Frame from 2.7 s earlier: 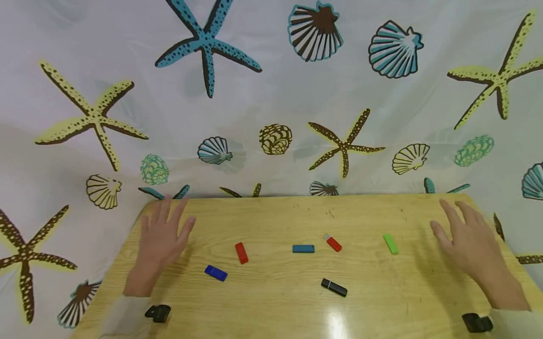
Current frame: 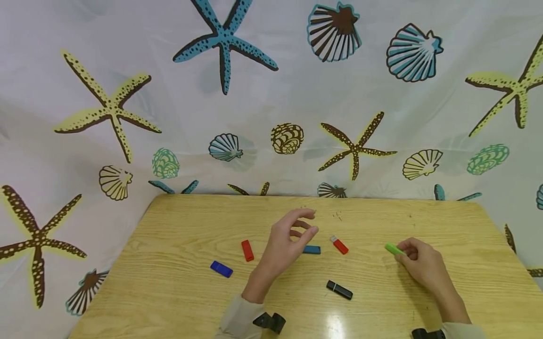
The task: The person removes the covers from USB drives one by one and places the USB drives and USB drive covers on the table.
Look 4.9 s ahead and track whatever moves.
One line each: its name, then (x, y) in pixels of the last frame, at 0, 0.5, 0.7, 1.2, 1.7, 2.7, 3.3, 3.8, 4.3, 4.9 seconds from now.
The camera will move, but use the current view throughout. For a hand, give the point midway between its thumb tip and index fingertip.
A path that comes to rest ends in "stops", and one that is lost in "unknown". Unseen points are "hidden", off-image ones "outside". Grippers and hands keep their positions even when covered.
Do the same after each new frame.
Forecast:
green USB drive: (396, 251) (391, 247) (384, 245) (365, 244) (354, 247) (343, 247) (334, 237) (332, 238) (332, 241) (336, 244)
green USB cap: (388, 247) (381, 242) (373, 240) (354, 240) (342, 244) (329, 245) (319, 235) (318, 236) (318, 239) (321, 243)
left hand: (298, 215) (302, 218) (303, 220) (310, 227) (318, 235) (311, 236) (302, 228) (301, 229) (302, 229) (305, 234)
right hand: (370, 244) (362, 236) (356, 234) (341, 234) (331, 238) (318, 239) (311, 231) (310, 234) (311, 236) (316, 239)

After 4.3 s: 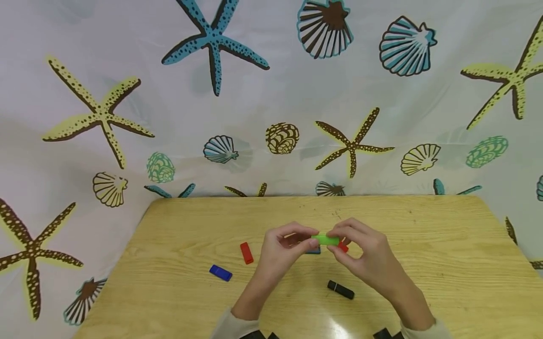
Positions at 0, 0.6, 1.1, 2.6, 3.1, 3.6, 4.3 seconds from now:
green USB drive: (330, 241) (334, 244) (334, 245) (362, 225) (369, 218) (373, 216) (373, 223)
green USB cap: (316, 239) (319, 243) (318, 244) (300, 231) (299, 231) (296, 228) (294, 226)
left hand: (299, 230) (303, 234) (302, 236) (285, 225) (285, 225) (282, 222) (281, 220)
right hand: (308, 237) (313, 239) (313, 241) (344, 222) (350, 215) (352, 213) (350, 222)

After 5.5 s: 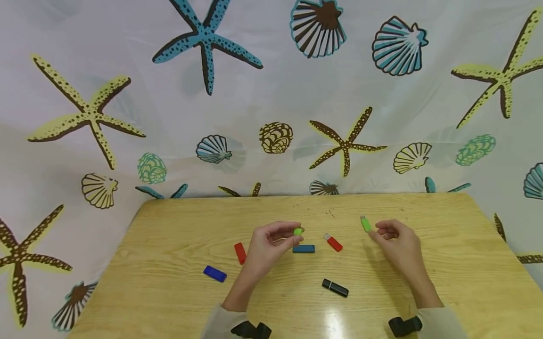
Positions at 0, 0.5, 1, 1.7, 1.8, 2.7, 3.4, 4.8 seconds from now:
green USB cap: (298, 232) (311, 233) (339, 226) (355, 223) stops
black USB drive: (339, 289) (339, 289) (339, 289) (339, 289) (339, 289) (339, 290) (338, 280) (322, 241)
black USB cap: (327, 283) (327, 283) (327, 283) (327, 283) (327, 283) (326, 284) (326, 277) (307, 238)
left hand: (284, 225) (296, 226) (320, 220) (333, 216) (333, 217) (328, 217) (304, 228) (287, 230)
right hand: (348, 223) (345, 238) (332, 263) (322, 279) (321, 279) (319, 279) (319, 271) (303, 235)

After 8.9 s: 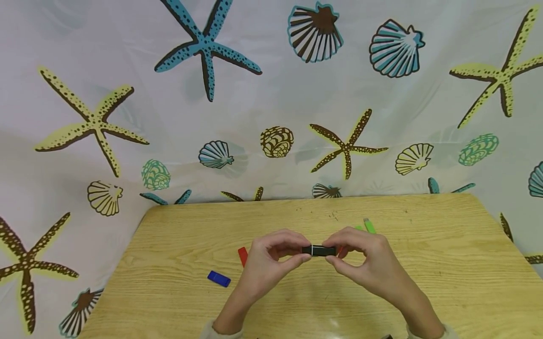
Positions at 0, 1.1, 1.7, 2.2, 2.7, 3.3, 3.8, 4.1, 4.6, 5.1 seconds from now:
black USB drive: (323, 250) (325, 252) (324, 253) (326, 255) (326, 256) (360, 231) (362, 224) (358, 227) (355, 226) (349, 227)
black USB cap: (307, 250) (308, 251) (308, 252) (309, 254) (309, 255) (279, 235) (279, 234) (277, 232) stops
left hand: (292, 242) (292, 243) (292, 244) (293, 245) (291, 244) (266, 229) (266, 228) (264, 227) stops
right hand: (306, 245) (307, 246) (307, 246) (309, 249) (311, 248) (341, 230) (342, 221) (340, 223) (336, 224) (329, 226)

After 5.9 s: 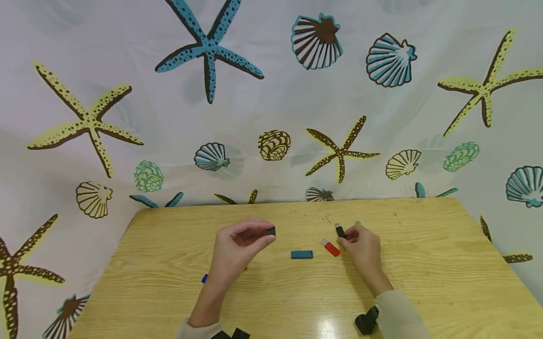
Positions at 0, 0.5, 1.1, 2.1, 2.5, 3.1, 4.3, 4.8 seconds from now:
black USB cap: (271, 232) (280, 235) (299, 243) (329, 231) stops
red USB drive with silver plug: (331, 248) (331, 248) (331, 248) (331, 248) (331, 248) (333, 246) (339, 240) (335, 230)
left hand: (259, 226) (267, 230) (284, 237) (309, 223) (311, 225) (308, 223) (290, 224) (284, 221)
right hand: (320, 231) (321, 230) (326, 234) (319, 243) (316, 241) (315, 241) (320, 236) (316, 229)

